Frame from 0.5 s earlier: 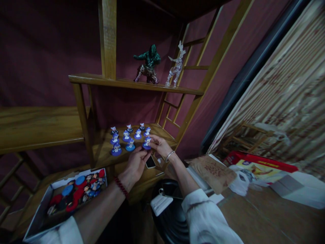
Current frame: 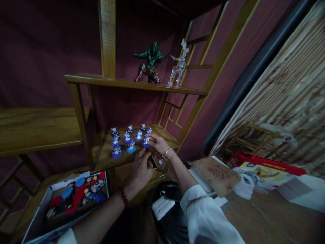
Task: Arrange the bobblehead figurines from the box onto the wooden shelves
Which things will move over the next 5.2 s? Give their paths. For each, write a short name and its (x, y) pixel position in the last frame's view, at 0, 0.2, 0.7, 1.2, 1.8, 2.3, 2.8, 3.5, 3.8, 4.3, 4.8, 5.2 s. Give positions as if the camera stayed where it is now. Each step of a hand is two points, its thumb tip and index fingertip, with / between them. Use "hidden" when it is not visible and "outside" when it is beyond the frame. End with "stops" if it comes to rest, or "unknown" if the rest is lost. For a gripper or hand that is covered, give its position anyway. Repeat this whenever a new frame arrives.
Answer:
left hand: (149, 163)/(152, 154) (149, 164)/(150, 153) (148, 162)/(149, 152) (148, 163)/(149, 153) (150, 163)/(149, 152) (151, 164)/(150, 152) (150, 164)/(148, 151) (150, 164)/(148, 151) (149, 165)/(148, 151) (147, 165)/(148, 151) (145, 169)/(149, 154) (142, 176)/(149, 161)
right hand: (147, 143)/(144, 137) (146, 143)/(143, 137) (144, 144)/(141, 138) (149, 145)/(143, 138) (151, 140)/(148, 137) (152, 141)/(148, 139) (151, 141)/(146, 139) (150, 141)/(145, 145) (150, 142)/(145, 145) (151, 141)/(145, 139) (156, 146)/(152, 142) (151, 151)/(150, 145)

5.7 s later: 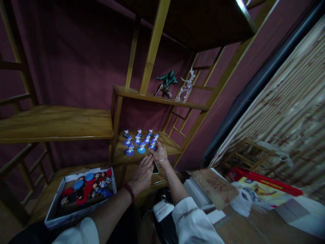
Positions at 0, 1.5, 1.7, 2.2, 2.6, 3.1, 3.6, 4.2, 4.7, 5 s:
blue and white figurine with dark base: (104, 188) (104, 188) (104, 188) (103, 186) (102, 185) (101, 184) (100, 186) stops
left hand: (151, 173)/(156, 164) (136, 186)/(142, 178) (124, 192)/(128, 187) (88, 198)/(93, 195) (76, 197)/(79, 196) stops
right hand: (150, 149)/(154, 141) (138, 175)/(135, 170) (125, 183)/(120, 178) (100, 188)/(95, 187) unknown

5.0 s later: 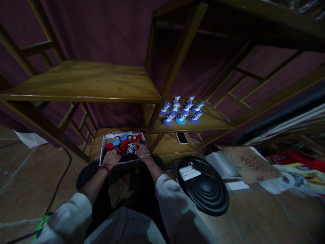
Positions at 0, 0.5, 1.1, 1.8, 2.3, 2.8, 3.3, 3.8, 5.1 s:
dark figurine with light blue base: (116, 143) (116, 143) (116, 143) (116, 143) (117, 141) (117, 142) (116, 143) (119, 145) (121, 152)
left hand: (118, 154)/(119, 154) (119, 153)/(120, 153) (120, 154)/(120, 154) (115, 149)/(117, 147) (119, 144)/(119, 140) (117, 144)/(117, 140) (115, 140)/(116, 139) (118, 144)/(119, 140) (121, 155)/(120, 149)

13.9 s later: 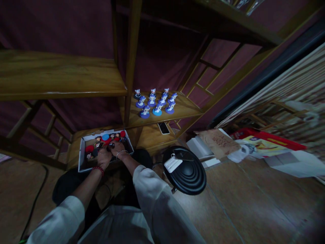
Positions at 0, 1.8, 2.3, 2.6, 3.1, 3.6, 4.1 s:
left hand: (109, 150)/(110, 147) (107, 150)/(107, 143) (105, 149)/(104, 141) stops

